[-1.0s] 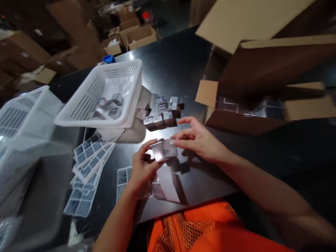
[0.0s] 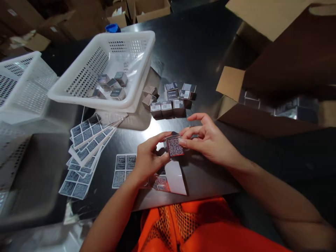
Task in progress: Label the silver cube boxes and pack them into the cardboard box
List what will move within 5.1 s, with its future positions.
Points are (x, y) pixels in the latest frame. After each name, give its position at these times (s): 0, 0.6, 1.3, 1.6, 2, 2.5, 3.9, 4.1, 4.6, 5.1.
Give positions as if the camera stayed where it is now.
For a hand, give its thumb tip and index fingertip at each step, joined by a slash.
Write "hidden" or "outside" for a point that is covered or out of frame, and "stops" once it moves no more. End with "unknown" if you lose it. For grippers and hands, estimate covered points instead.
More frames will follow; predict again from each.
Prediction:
silver cube box: (174, 145) (174, 145) (177, 151) (247, 99) (306, 85) (327, 95) hidden hidden hidden hidden
silver cube box: (167, 108) (167, 108) (167, 108) (167, 108) (167, 108) (167, 108) (167, 108) (166, 108) (165, 131) (170, 142)
label sheet with white backing: (170, 179) (170, 179) (170, 179) (170, 179) (165, 169) (161, 155) (161, 163) (159, 154) (170, 178) (170, 178)
square printed label: (175, 146) (175, 146) (178, 154) hidden hidden hidden hidden hidden hidden hidden
left hand: (171, 151)/(170, 134) (171, 151)/(170, 134) (173, 156)/(173, 139) (160, 147)/(158, 141) (150, 151)/(151, 158) (153, 143)/(153, 142) (142, 132)/(145, 142) (145, 131)/(146, 137) (162, 146)/(156, 125) (165, 147)/(165, 133)
right hand: (177, 143)/(188, 122) (177, 142)/(188, 122) (179, 153)/(175, 126) (251, 114)/(253, 84) (317, 92)/(308, 77) (331, 99)/(304, 98) (164, 143)/(163, 144) (168, 112)/(161, 90) (172, 144)/(163, 144) (175, 141)/(179, 115)

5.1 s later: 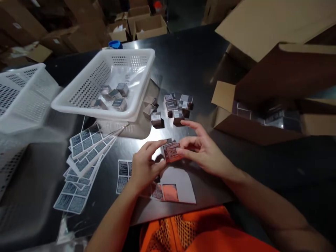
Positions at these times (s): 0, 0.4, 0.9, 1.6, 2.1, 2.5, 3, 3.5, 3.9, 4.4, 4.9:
silver cube box: (170, 150) (171, 150) (171, 151) (153, 138) (145, 135) (141, 134) (157, 144) (169, 151) (171, 152) (171, 152) (167, 168)
label sheet with white backing: (172, 188) (172, 188) (172, 188) (161, 177) (155, 173) (153, 172) (167, 182) (177, 189) stops
square printed label: (172, 152) (171, 151) (172, 151) (153, 138) (146, 135) (140, 134) hidden hidden hidden hidden hidden
square printed label: (170, 193) (170, 193) (170, 193) (166, 177) (163, 171) (163, 167) (187, 163) (172, 154) (172, 153) (172, 154) (166, 175)
left hand: (166, 156)/(166, 142) (166, 156)/(165, 142) (167, 156)/(166, 142) (155, 146)/(145, 133) (150, 143)/(137, 131) (147, 141)/(132, 132) (161, 154)/(152, 136) (167, 159)/(164, 141) (168, 159)/(165, 141) (169, 159)/(165, 142) (173, 175)/(168, 153)
right hand: (177, 150)/(179, 125) (174, 151)/(182, 128) (173, 150)/(183, 130) (165, 179)/(163, 165) (164, 168)/(159, 163) (168, 161)/(165, 161) (193, 175)/(197, 173) (178, 150)/(187, 132) (176, 150)/(186, 133) (175, 150)/(187, 134) (184, 182)/(176, 145)

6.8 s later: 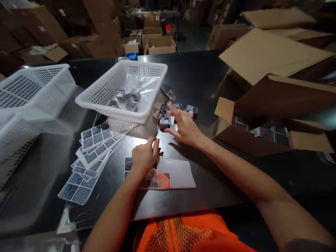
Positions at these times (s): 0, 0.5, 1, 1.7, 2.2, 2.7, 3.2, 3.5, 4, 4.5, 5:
silver cube box: (164, 123) (168, 142) (176, 151) (180, 153) (180, 154) (180, 153) (180, 153) (180, 153) (175, 149) (160, 139) (160, 139)
label sheet with white backing: (168, 175) (176, 191) (176, 191) (176, 191) (176, 191) (176, 191) (176, 191) (176, 191) (176, 191) (159, 173) (168, 170)
square printed label: hidden (180, 145) (185, 152) (181, 154) (182, 154) (181, 154) (181, 154) (181, 154) (175, 149) (160, 138) hidden
square printed label: hidden (168, 194) (168, 194) (168, 194) (168, 194) (168, 194) (168, 194) (168, 194) (168, 194) (171, 192) (176, 189)
left hand: (156, 140)/(153, 141) (170, 151)/(162, 135) (175, 157)/(171, 145) (175, 159)/(173, 147) (176, 160)/(173, 147) (176, 159)/(174, 147) (177, 160)/(174, 147) (177, 160)/(174, 147) (172, 155)/(165, 142) (164, 145)/(152, 137) (161, 143)/(151, 137)
right hand: (167, 129)/(166, 106) (177, 156)/(175, 158) (190, 148)/(190, 137) (183, 151)/(190, 133) (184, 150)/(190, 133) (183, 151)/(190, 134) (183, 152)/(190, 135) (183, 153)/(191, 135) (180, 154)/(189, 140) (172, 169)/(168, 168) (193, 198)/(187, 194)

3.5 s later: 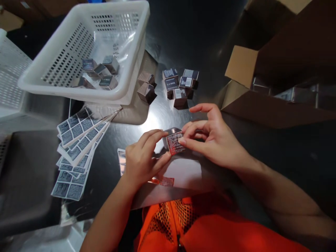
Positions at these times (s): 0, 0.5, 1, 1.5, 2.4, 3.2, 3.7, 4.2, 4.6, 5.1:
silver cube box: (175, 141) (168, 136) (150, 123) (148, 124) (173, 143) (173, 143) (208, 127) (303, 90) (284, 90) hidden
label sheet with white backing: (175, 174) (175, 174) (156, 160) (159, 165) (185, 189) (185, 189) (185, 189) (185, 189) (185, 189) (158, 175)
square printed label: (176, 143) (167, 136) (149, 121) hidden hidden hidden hidden hidden hidden hidden
square printed label: (167, 181) (167, 181) (169, 183) (171, 185) (174, 145) (174, 146) hidden hidden hidden hidden
left hand: (172, 150)/(166, 134) (165, 143)/(154, 128) (155, 130)/(139, 122) (150, 130)/(137, 122) (174, 153)/(165, 134) (170, 153)/(167, 135) (169, 152)/(162, 127) (145, 144)/(150, 139) (146, 143)/(150, 138) (146, 130)/(153, 128)
right hand: (178, 141)/(189, 114) (174, 143)/(187, 122) (167, 158)/(162, 157) (189, 225)/(182, 208) (180, 140)/(189, 112) (177, 140)/(191, 114) (213, 131)/(211, 94) (323, 76)/(296, 80) (304, 79)/(287, 79) (159, 164)/(151, 145)

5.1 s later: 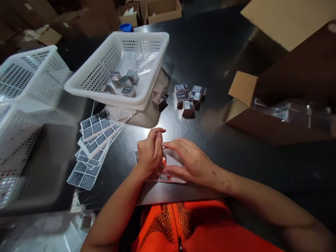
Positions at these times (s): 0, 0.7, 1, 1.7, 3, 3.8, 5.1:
silver cube box: (188, 107) (188, 107) (188, 109) (176, 138) (168, 142) (177, 147) (176, 147)
label sheet with white backing: (167, 170) (172, 156) (179, 169) (185, 179) stops
square printed label: hidden hidden hidden (196, 137) (192, 115) (180, 146) (180, 146)
left hand: (159, 132)/(163, 132) (154, 128)/(153, 128) (165, 133)/(163, 130) (175, 147)/(170, 125) (174, 147)/(168, 130) (180, 149)/(175, 135) (182, 150)/(176, 136)
right hand: (167, 163)/(163, 144) (188, 132)/(182, 121) (190, 111)/(182, 92) (182, 144)/(197, 106) (191, 131)/(198, 122) (184, 143)/(192, 123) (183, 142)/(198, 124)

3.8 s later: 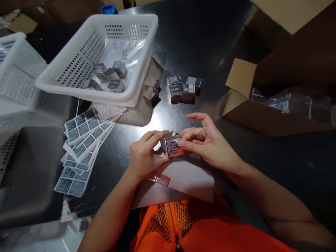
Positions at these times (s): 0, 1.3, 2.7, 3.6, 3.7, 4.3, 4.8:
silver cube box: (172, 145) (172, 145) hidden (168, 137) (168, 141) (173, 142) (174, 142)
label sheet with white backing: (183, 178) (183, 178) (174, 157) (188, 182) stops
square printed label: hidden hidden hidden (192, 134) (183, 143) (176, 143) (176, 143)
right hand: (178, 143)/(187, 120) (177, 141)/(193, 120) (186, 197)/(188, 205) (195, 132)/(198, 114) (188, 137)/(191, 109) (182, 140)/(191, 117) (181, 139)/(191, 118)

